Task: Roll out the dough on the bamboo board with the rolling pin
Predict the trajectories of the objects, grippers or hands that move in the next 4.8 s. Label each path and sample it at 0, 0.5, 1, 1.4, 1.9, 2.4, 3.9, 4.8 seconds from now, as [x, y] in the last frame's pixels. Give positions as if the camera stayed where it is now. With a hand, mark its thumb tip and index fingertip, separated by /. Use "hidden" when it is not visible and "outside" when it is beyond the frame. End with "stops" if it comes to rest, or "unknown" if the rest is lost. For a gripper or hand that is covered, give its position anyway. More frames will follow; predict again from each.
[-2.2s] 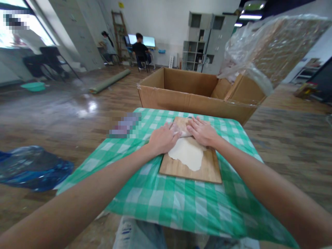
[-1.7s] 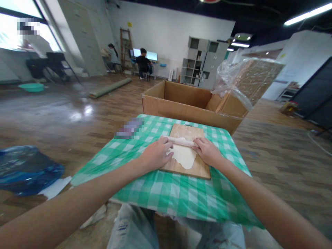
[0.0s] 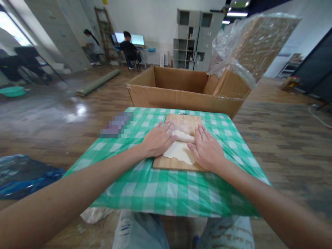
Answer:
wooden rolling pin: [184, 136] [185, 136] [185, 132] [185, 130] [182, 136] [182, 131] [186, 132] [181, 130]
left hand: [176, 137]/[175, 126] [178, 133]/[179, 127] [181, 125]/[179, 120] [181, 124]/[180, 120] [178, 141]/[175, 130] [177, 127]/[177, 124] [184, 128]/[183, 124] [180, 126]/[176, 118]
right hand: [189, 144]/[196, 129] [189, 140]/[195, 126] [192, 131]/[191, 125] [193, 129]/[190, 125] [189, 142]/[191, 130] [188, 127]/[186, 122] [193, 134]/[194, 126] [185, 123]/[186, 118]

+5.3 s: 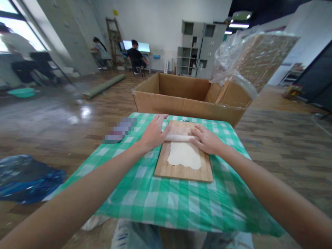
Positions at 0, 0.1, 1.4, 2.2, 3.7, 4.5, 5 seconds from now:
wooden rolling pin: [183, 138] [183, 138] [190, 130] [186, 143] [189, 137] [192, 138] [192, 137]
left hand: [171, 126]/[170, 118] [165, 122]/[166, 119] [180, 141]/[180, 135] [181, 140]/[179, 130] [187, 130]/[184, 126] [191, 134]/[190, 131] [190, 128]/[189, 123]
right hand: [192, 139]/[190, 134] [195, 141]/[194, 137] [199, 142]/[200, 140] [188, 148]/[190, 138] [197, 133]/[194, 130] [199, 142]/[197, 136] [196, 136]/[197, 133]

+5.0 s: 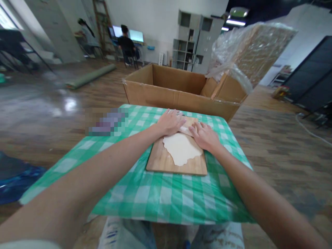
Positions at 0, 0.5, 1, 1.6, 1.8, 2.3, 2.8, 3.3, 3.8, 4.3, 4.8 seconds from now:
wooden rolling pin: [186, 131] [196, 115] [197, 116] [180, 135] [180, 135] [179, 134] [175, 136] [176, 133] [180, 146] [178, 137] [178, 137]
left hand: [184, 121]/[183, 117] [179, 135]/[174, 132] [182, 141]/[169, 143] [173, 124]/[173, 121] [175, 128]/[173, 121] [177, 127]/[176, 121] [176, 140]/[170, 127] [174, 133]/[169, 124] [181, 171]/[174, 145] [177, 141]/[171, 130] [179, 144]/[171, 135]
right hand: [190, 130]/[191, 127] [198, 128]/[200, 132] [199, 130]/[203, 135] [186, 141]/[188, 138] [185, 139]/[184, 130] [186, 135]/[186, 127] [184, 135]/[179, 129] [182, 126]/[182, 121] [190, 164]/[190, 141] [185, 135]/[182, 131] [186, 137]/[184, 132]

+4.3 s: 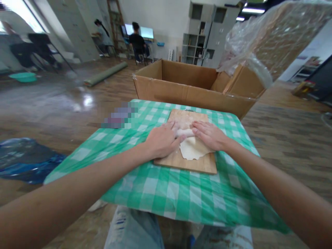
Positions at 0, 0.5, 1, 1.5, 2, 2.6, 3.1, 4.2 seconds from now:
wooden rolling pin: [186, 133] [186, 133] [194, 148] [197, 152] [200, 157] [190, 137] [188, 130] [230, 122]
left hand: [185, 136]/[179, 125] [187, 139]/[179, 130] [194, 172]/[187, 145] [188, 166]/[193, 157] [191, 171]/[196, 156] [189, 130]/[181, 122] [181, 117]/[178, 119] [187, 140]/[179, 133]
right hand: [193, 130]/[190, 126] [195, 133]/[193, 128] [206, 167]/[205, 141] [209, 173]/[207, 147] [210, 174]/[206, 150] [195, 132]/[191, 125] [190, 119]/[187, 118] [233, 134]/[237, 140]

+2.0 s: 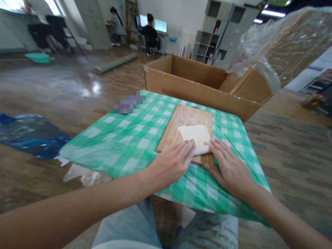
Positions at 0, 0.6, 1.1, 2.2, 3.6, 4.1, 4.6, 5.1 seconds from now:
wooden rolling pin: [200, 150] [192, 132] [191, 125] [232, 123] [186, 128] [186, 136] [186, 132] [187, 124]
flat sheet of dough: [195, 138] [196, 143] [196, 140] [197, 139] [184, 139] [187, 138] [183, 139] [184, 138]
left hand: [190, 162]/[196, 149] [192, 125]/[185, 118] [186, 112]/[182, 114] [189, 134]/[182, 127] [182, 120]/[183, 118] [181, 132]/[179, 121] [184, 124]/[181, 117] [185, 110]/[184, 109]
right hand: [207, 167]/[206, 144] [198, 128]/[195, 121] [194, 115]/[191, 114] [234, 134]/[237, 141] [194, 124]/[193, 120] [193, 138]/[195, 129] [192, 129]/[196, 121] [196, 114]/[196, 112]

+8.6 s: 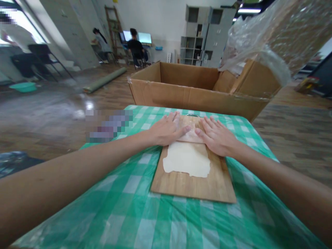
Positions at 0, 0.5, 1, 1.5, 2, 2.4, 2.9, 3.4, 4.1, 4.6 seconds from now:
wooden rolling pin: [191, 138] [190, 134] [193, 154] [196, 166] [200, 143] [195, 133] [194, 131] [203, 126] [227, 137] [225, 138]
flat sheet of dough: [187, 157] [187, 153] [191, 155] [190, 154] [188, 157] [187, 154] [186, 150] [187, 150] [190, 152] [190, 153]
left hand: [189, 129]/[181, 116] [189, 119]/[181, 109] [191, 164]/[182, 137] [179, 195]/[185, 151] [195, 138]/[195, 125] [199, 119]/[195, 109] [189, 103]/[187, 101] [175, 129]/[174, 129] [187, 147]/[176, 134] [177, 141]/[172, 143]

